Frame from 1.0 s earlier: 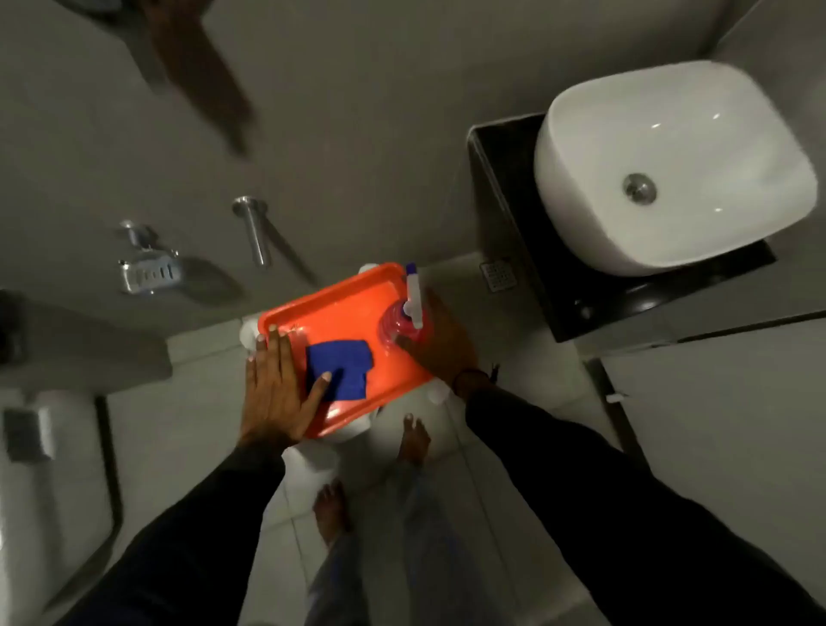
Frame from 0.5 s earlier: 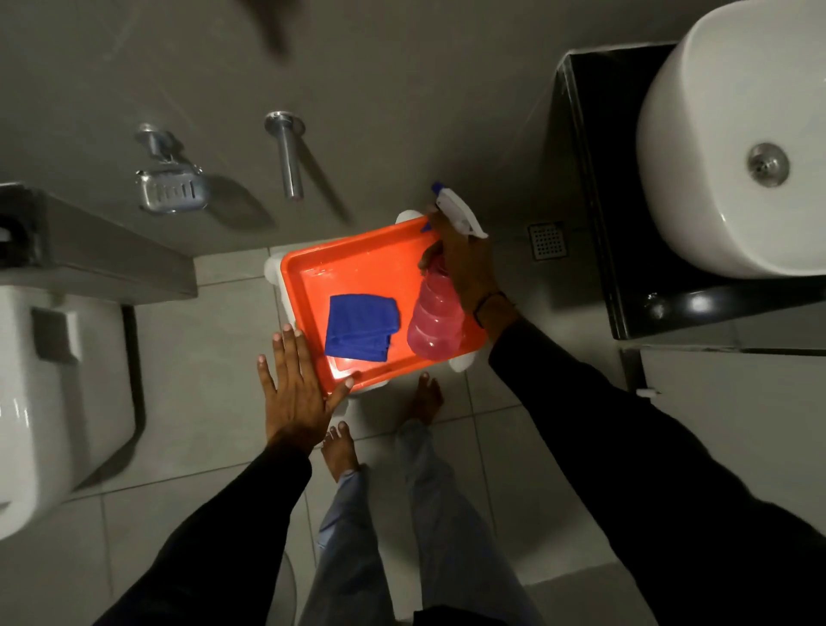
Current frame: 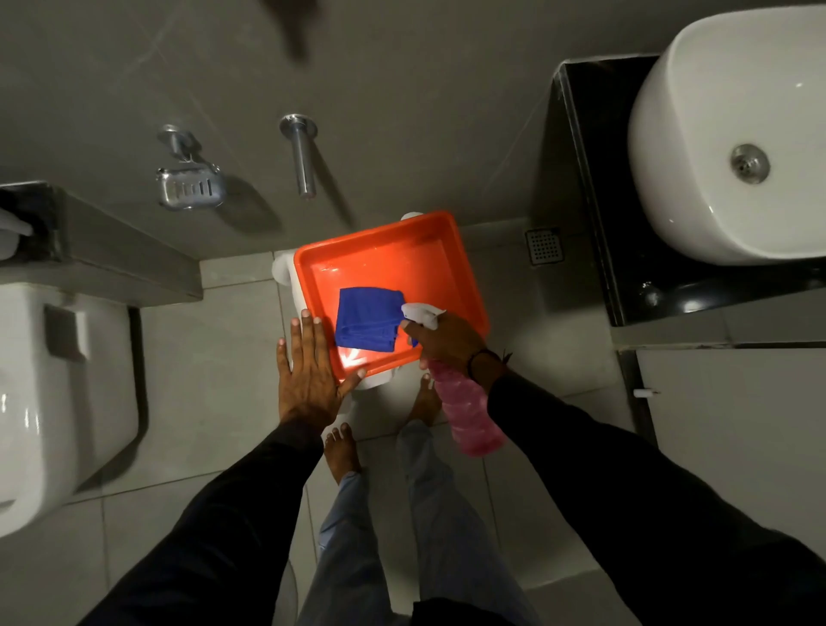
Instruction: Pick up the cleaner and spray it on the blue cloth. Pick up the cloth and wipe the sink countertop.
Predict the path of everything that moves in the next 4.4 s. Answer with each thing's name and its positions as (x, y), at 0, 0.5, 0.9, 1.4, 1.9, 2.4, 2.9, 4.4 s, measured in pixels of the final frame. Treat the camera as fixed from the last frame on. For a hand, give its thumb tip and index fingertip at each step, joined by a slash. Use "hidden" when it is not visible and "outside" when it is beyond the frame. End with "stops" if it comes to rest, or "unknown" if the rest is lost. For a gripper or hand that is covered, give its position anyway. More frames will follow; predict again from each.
pink spray bottle: (458, 394) (455, 412) (459, 395) (445, 269) (456, 271) stops
blue cloth: (369, 319) (369, 319) (369, 319) (369, 319) (369, 319) (371, 316) (394, 332) (678, 302)
left hand: (363, 369)/(317, 324) (364, 369)/(317, 325) (364, 366)/(317, 326) (365, 362)/(317, 327) (368, 355)/(321, 312) (350, 306)/(335, 301) (371, 327)/(368, 324) (642, 225)/(626, 220)
right hand: (404, 324)/(404, 312) (399, 344)/(405, 330) (413, 325)/(425, 321) (447, 238)/(456, 247) (427, 319)/(446, 326) (382, 312)/(399, 324) (413, 336)/(425, 344) (668, 335)/(677, 302)

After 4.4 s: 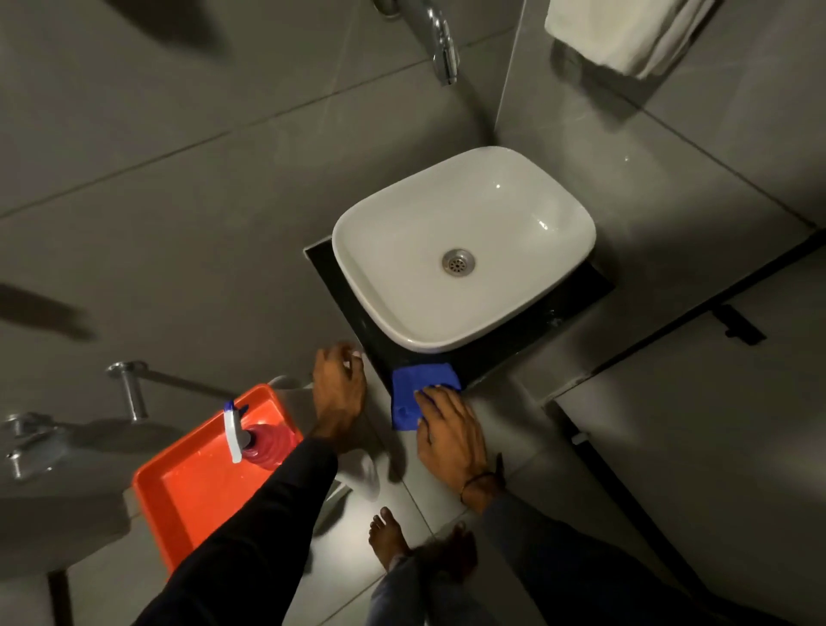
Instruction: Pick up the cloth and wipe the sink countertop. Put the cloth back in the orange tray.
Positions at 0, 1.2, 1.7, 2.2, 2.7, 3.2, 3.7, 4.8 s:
blue cloth: (423, 394) (541, 332) (580, 307) (597, 287) (504, 356) (417, 410) (393, 447) (219, 495)
left hand: (354, 355)/(353, 352) (392, 317)/(378, 287) (394, 317)/(374, 290) (393, 318)/(374, 291) (393, 327)/(375, 293) (393, 414)/(401, 428) (373, 462)/(373, 465) (188, 523)/(185, 516)
right hand: (424, 425)/(422, 395) (540, 354)/(524, 322) (564, 337)/(563, 300) (583, 313)/(584, 279) (488, 395)/(483, 350) (414, 425)/(409, 399) (400, 442)/(409, 448) (235, 491)/(238, 496)

